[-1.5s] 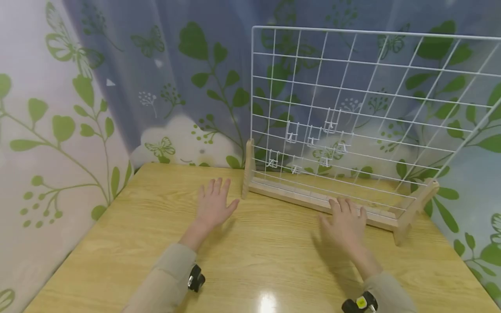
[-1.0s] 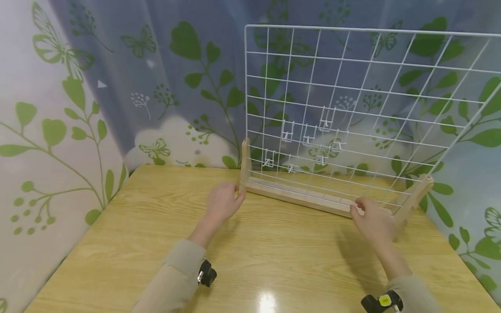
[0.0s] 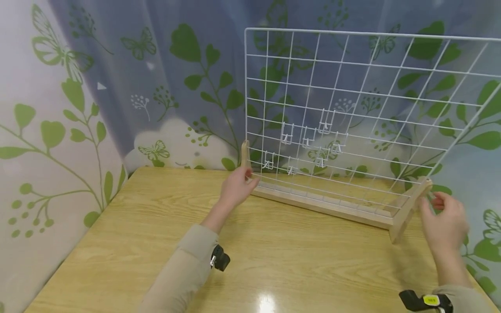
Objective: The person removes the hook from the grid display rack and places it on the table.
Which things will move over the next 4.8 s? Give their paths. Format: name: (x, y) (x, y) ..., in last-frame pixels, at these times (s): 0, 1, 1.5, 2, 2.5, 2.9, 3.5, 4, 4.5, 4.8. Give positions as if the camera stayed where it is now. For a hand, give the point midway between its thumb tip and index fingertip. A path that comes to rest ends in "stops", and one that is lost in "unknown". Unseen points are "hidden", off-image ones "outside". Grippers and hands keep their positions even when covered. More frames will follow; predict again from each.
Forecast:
white metal hook: (268, 163) (268, 163) (268, 163) (269, 164) (272, 165) (273, 165) (273, 159) (270, 161) (262, 166) (255, 169)
left hand: (256, 174) (263, 165) (266, 161) (266, 161) (270, 162) (271, 163) (271, 158) (268, 159) (258, 166) (252, 169)
right hand: (420, 193) (418, 178) stops

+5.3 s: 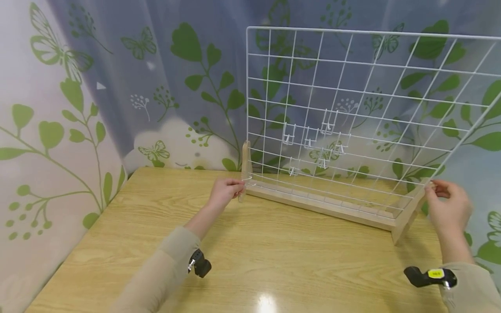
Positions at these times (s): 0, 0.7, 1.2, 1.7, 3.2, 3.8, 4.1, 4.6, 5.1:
white metal hook: (247, 182) (240, 195) (236, 204) (232, 210) (229, 213) stops
left hand: (245, 184) (236, 195) (233, 201) (229, 206) (227, 211) (242, 194) (248, 189) (256, 171) (263, 160)

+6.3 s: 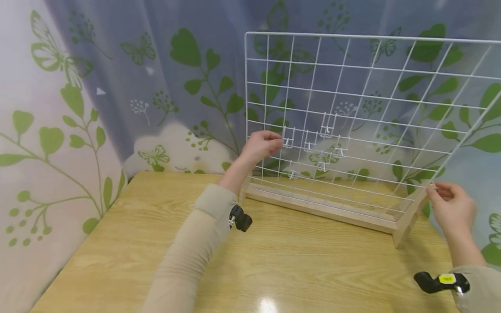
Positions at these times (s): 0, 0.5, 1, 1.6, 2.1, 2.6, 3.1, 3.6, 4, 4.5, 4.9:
white metal hook: (288, 140) (289, 141) (294, 140) (296, 140) (297, 134) (294, 134) (284, 136) (271, 144) (264, 157) (262, 172) (262, 184)
left hand: (281, 141) (286, 139) (293, 141) (293, 140) (296, 136) (293, 136) (284, 140) (270, 149) (264, 160) (261, 175) (260, 188)

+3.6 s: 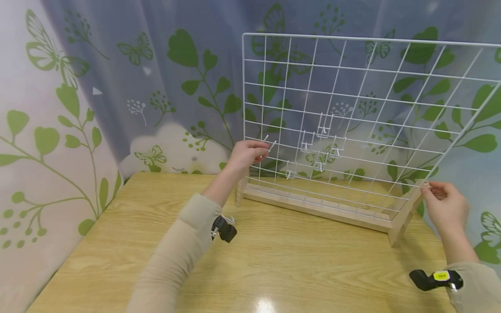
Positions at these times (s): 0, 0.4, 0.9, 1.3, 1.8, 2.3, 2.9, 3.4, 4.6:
white metal hook: (268, 144) (262, 157) (260, 172) (259, 184) (261, 199) (261, 207) (259, 215) (258, 221) (256, 222)
left hand: (267, 149) (261, 160) (258, 175) (257, 188) (259, 200) (259, 208) (257, 216) (256, 221) (253, 224)

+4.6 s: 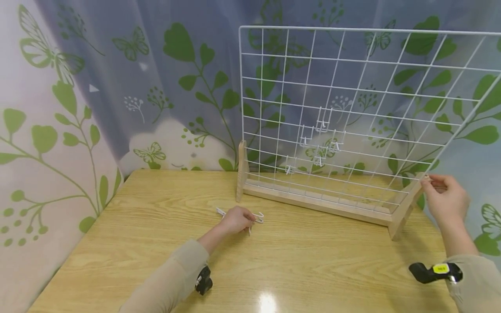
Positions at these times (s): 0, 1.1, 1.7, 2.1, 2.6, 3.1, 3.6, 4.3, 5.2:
left hand: (253, 220) (260, 196) (267, 185) (272, 178) (279, 167) (286, 165) (291, 166) stops

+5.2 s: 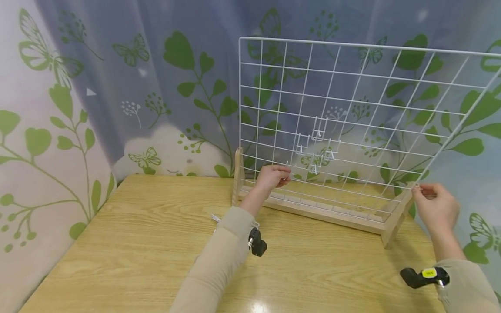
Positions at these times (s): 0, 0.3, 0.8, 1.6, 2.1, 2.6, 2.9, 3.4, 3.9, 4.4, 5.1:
white metal hook: (290, 171) (291, 169) (288, 170) (283, 187) (284, 204) (287, 215) (287, 223) (286, 226) (283, 230) stops
left hand: (288, 171) (288, 170) (285, 172) (279, 189) (280, 204) (281, 215) (281, 221) (281, 224) (280, 228) (278, 228) (278, 218)

